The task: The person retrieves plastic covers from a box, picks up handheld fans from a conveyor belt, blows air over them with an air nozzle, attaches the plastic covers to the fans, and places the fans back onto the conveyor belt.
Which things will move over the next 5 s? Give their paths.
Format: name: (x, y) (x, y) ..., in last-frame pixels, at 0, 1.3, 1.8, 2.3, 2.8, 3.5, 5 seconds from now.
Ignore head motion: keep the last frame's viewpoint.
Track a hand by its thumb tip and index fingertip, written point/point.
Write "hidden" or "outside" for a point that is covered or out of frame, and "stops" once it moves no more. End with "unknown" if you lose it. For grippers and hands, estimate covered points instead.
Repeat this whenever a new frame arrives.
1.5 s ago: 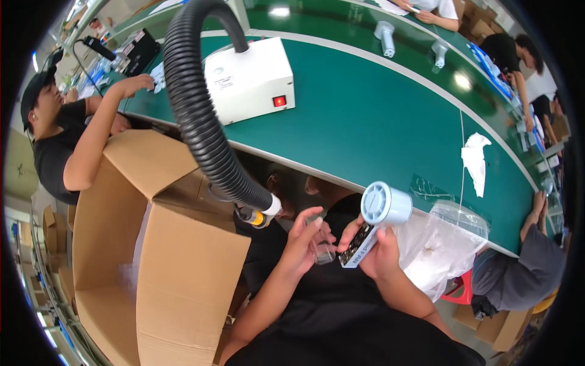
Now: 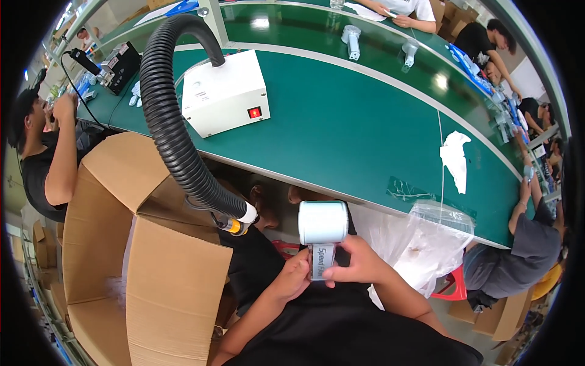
light blue handheld fan: (323, 236) (294, 286) (296, 289) (288, 289) (279, 288) (291, 288) (287, 283)
left hand: (299, 259)/(332, 252) (251, 256)/(282, 250) (262, 257)/(289, 254) (275, 252)/(301, 256) (267, 252)/(292, 254) (263, 263)/(290, 265) (276, 255)/(296, 258)
right hand: (327, 269)/(315, 241) (320, 299)/(309, 269) (322, 302)/(315, 278) (310, 297)/(316, 281) (299, 298)/(309, 285) (302, 280)/(310, 293) (299, 290)/(306, 275)

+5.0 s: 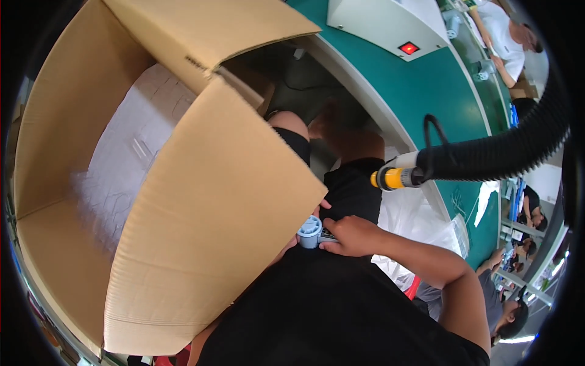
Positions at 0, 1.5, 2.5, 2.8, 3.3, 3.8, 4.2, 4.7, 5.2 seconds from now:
light blue handheld fan: (314, 233) (494, 104) (496, 94) stops
light blue handheld fan: hidden (487, 65) (499, 117) (374, 195) (361, 163) (335, 137) (399, 180) (403, 210) (439, 186)
clear plastic cover: (142, 151) (142, 151) (142, 151) (142, 151) (139, 149) (220, 174) (324, 203) (336, 163) (337, 193)
left hand: (305, 195)/(323, 205) (289, 188)/(310, 187) (64, 222)/(80, 199) (133, 177)/(132, 155) (138, 157)/(143, 146) outside/(160, 333) (332, 209)/(330, 181) (342, 176)/(345, 152) (347, 195)/(341, 173)
right hand: (324, 245)/(333, 230) (491, 99)/(495, 106) (481, 104)/(478, 99) (355, 196)/(347, 195) (337, 183)/(342, 170) (327, 170)/(329, 155) (384, 204)/(382, 186) (386, 225)/(386, 215) (429, 193)/(421, 176)

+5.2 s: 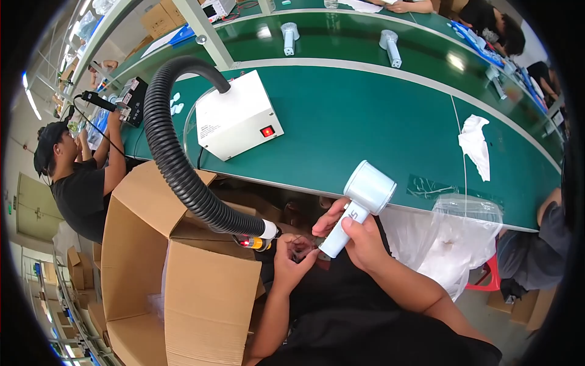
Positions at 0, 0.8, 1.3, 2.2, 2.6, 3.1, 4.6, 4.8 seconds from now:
light blue handheld fan: (358, 205) (356, 212) (352, 234) (327, 270) (328, 274) (324, 294) (313, 294) (311, 293)
clear plastic cover: (306, 253) (318, 266) (337, 266) hidden hidden hidden hidden hidden
left hand: (317, 250)/(301, 238) (328, 268)/(321, 245) (333, 281)/(337, 257) (271, 258)/(314, 250) (283, 264)/(314, 259) (311, 272)/(329, 269) (308, 268)/(327, 267) (303, 267)/(322, 265)
right hand: (343, 220)/(332, 211) (345, 225)/(337, 220) (337, 262)/(320, 247) (356, 271)/(348, 256) (356, 274)/(353, 255) (348, 298)/(339, 280) (327, 296)/(334, 283) (326, 298)/(332, 281)

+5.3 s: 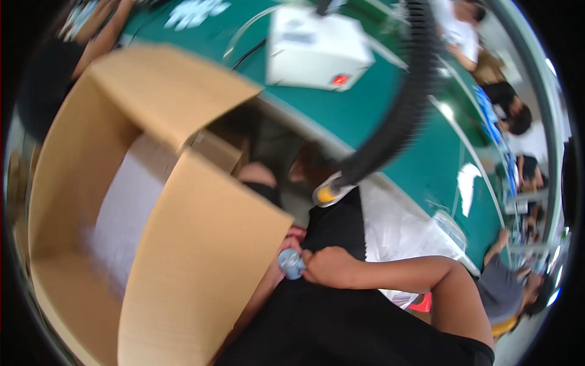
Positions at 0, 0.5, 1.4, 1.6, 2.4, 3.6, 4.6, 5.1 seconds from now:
light blue handheld fan: (294, 264) (458, 119) (442, 75) (442, 75) (442, 75) (441, 67) (370, 257) (310, 267)
left hand: (278, 231)/(300, 234) (272, 227)/(294, 229) (287, 223)/(303, 223) (284, 223)/(300, 224) (285, 223)/(301, 221) (285, 220)/(301, 219) (338, 245)/(346, 224) (301, 232)/(316, 245)
right hand: (304, 273)/(314, 260) (462, 131)/(453, 128) (429, 100)/(440, 91) (427, 97)/(433, 93) (433, 93)/(434, 96) (443, 79)/(434, 79) (383, 268)/(367, 259) (319, 276)/(329, 265)

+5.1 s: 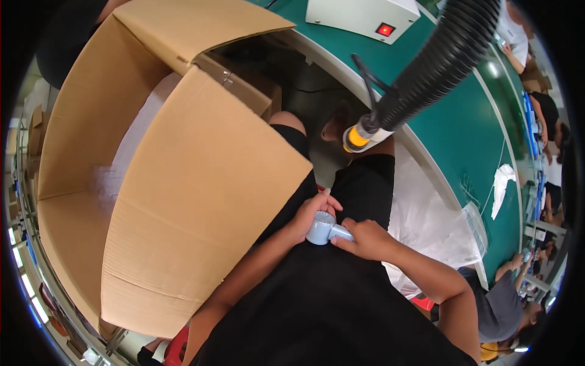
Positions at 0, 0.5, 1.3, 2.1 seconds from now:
light blue handheld fan: (327, 230) (320, 227) (351, 233) (415, 205)
left hand: (325, 190)/(339, 208) (309, 189)/(329, 199) (324, 177)/(353, 192) (389, 204)/(393, 162)
right hand: (335, 241)/(348, 233) (323, 239)/(338, 227) (386, 251)/(364, 239) (446, 224)/(434, 205)

